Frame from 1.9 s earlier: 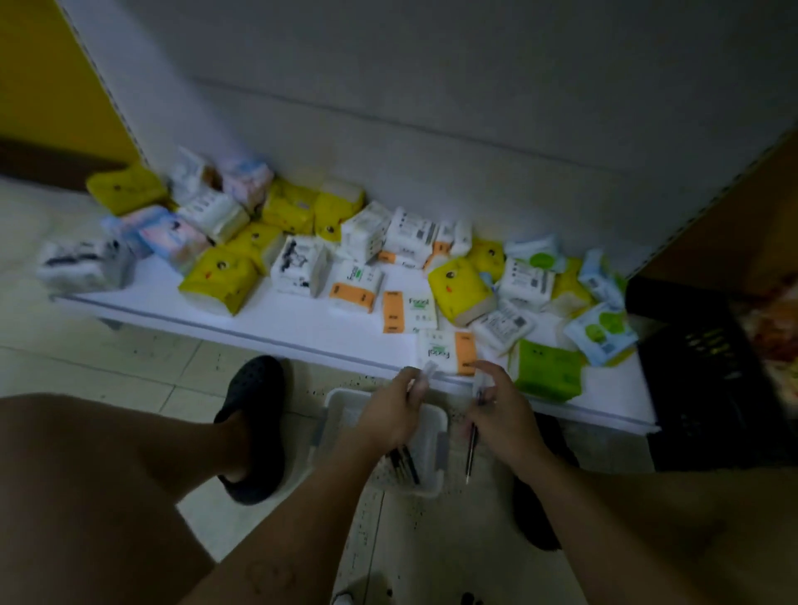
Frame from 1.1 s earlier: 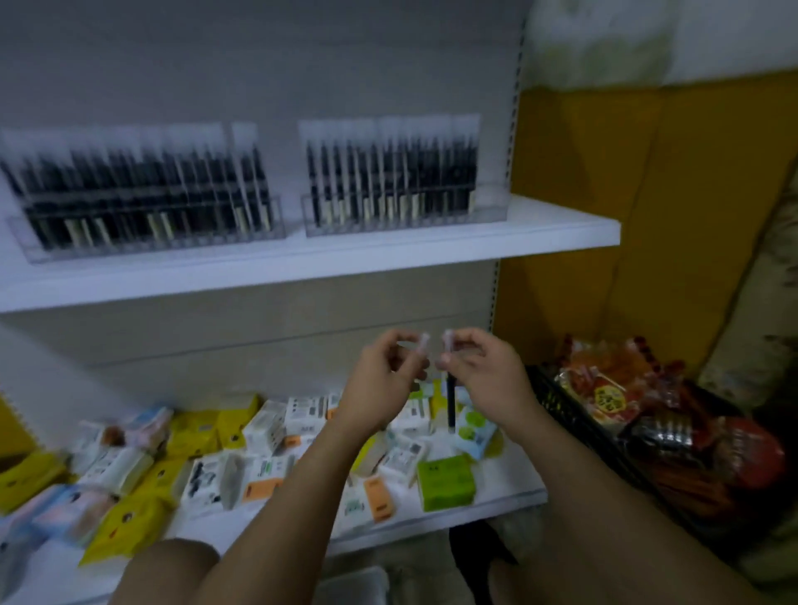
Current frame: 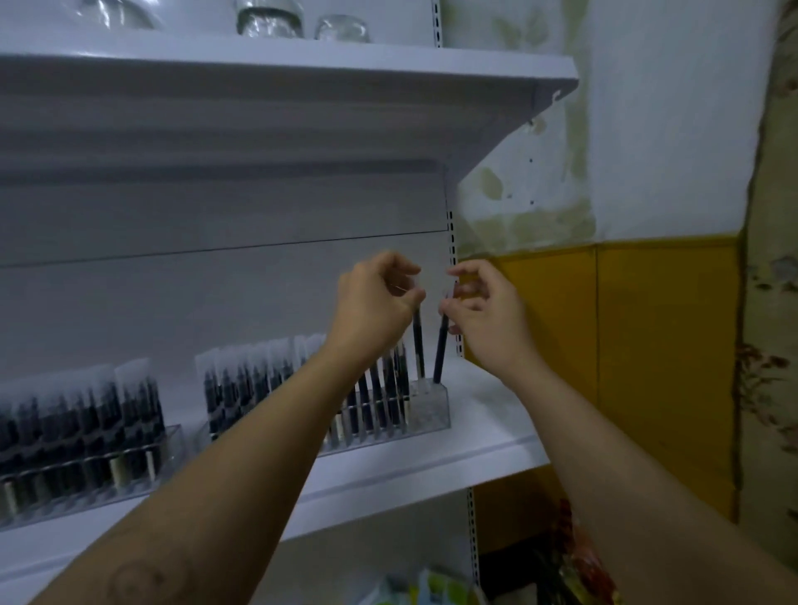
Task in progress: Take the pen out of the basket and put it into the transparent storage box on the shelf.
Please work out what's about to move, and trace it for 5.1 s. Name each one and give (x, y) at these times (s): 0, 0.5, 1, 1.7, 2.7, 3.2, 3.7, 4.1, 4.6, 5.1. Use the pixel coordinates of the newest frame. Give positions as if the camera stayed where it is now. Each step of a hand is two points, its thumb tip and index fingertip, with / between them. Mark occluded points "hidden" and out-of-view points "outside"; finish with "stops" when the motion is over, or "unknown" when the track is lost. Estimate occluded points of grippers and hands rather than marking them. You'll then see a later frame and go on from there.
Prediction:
black pen with clear cap and cream end: (418, 334) (416, 338) (413, 360) (412, 368) hidden hidden hidden hidden hidden hidden
black pen with clear cap: (443, 337) (434, 334) (425, 357) (423, 368) hidden hidden hidden hidden hidden hidden
left hand: (423, 287)/(419, 272) (422, 297)/(419, 288) (415, 318)/(416, 310) (410, 324)/(402, 299) outside outside outside outside outside outside
right hand: (439, 300)/(447, 273) (433, 301)/(441, 280) (419, 323)/(420, 306) (422, 344)/(424, 302) outside outside outside outside outside outside

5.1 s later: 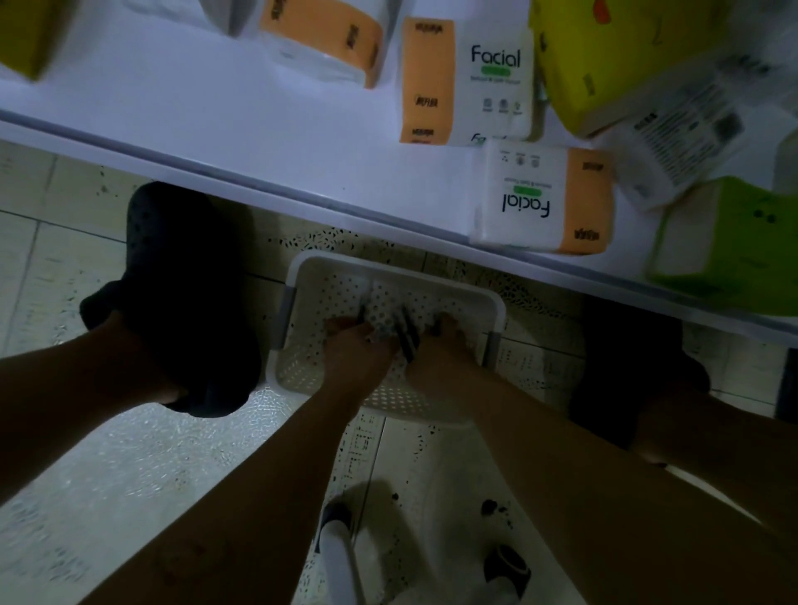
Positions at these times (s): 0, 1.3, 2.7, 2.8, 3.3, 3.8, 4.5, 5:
black pen with clear cap: (363, 316) (370, 347) hidden hidden hidden hidden hidden hidden
black pen with clear cap: (430, 334) (417, 357) hidden hidden hidden hidden hidden hidden
left hand: (391, 334)/(388, 345) (350, 317)/(351, 332) unknown
right hand: (404, 366)/(426, 320) (409, 347)/(397, 338) unknown

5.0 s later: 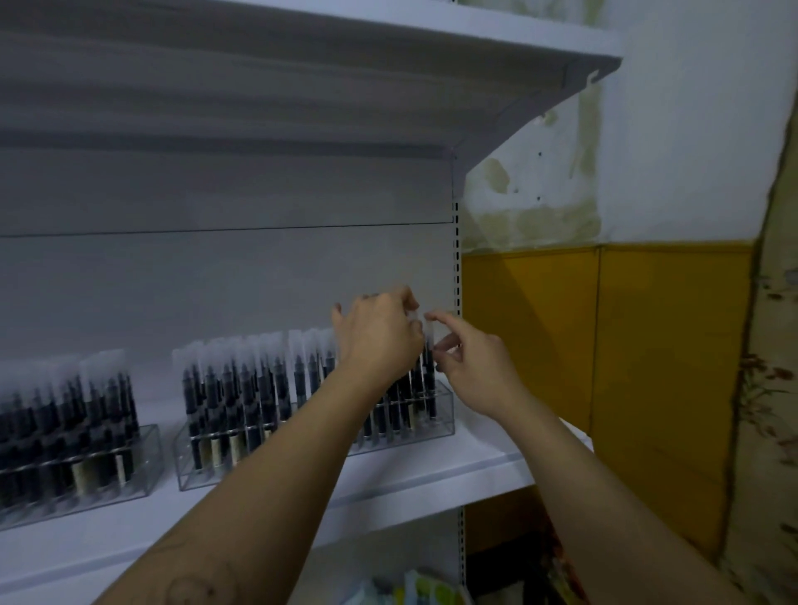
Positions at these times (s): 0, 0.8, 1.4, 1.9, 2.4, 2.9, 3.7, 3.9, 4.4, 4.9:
left hand: (414, 311)/(412, 301) (409, 342)/(404, 301) (284, 536)/(278, 474) outside outside outside outside outside outside outside
right hand: (434, 350)/(421, 311) (429, 378)/(444, 303) (300, 558)/(312, 459) outside outside outside outside outside outside outside

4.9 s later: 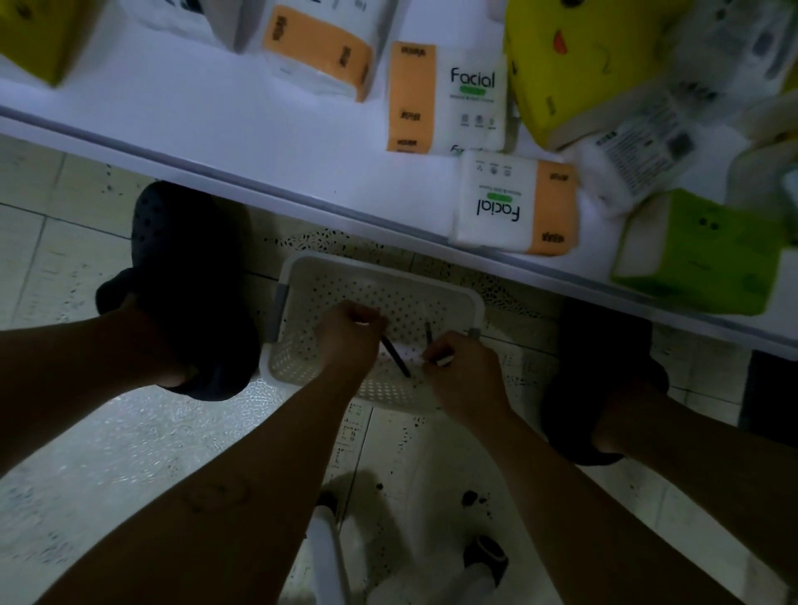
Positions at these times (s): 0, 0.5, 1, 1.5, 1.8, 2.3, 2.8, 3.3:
black pen with clear cap and cream end: (390, 349) (381, 374) (531, 434) hidden hidden hidden hidden hidden
black pen with clear cap: (436, 359) (464, 379) (621, 441) hidden hidden hidden hidden hidden
left hand: (383, 318)/(379, 316) (393, 317)/(399, 288) (611, 346)/(671, 300) unknown
right hand: (426, 363)/(423, 360) (445, 353)/(438, 362) (653, 402)/(742, 307) unknown

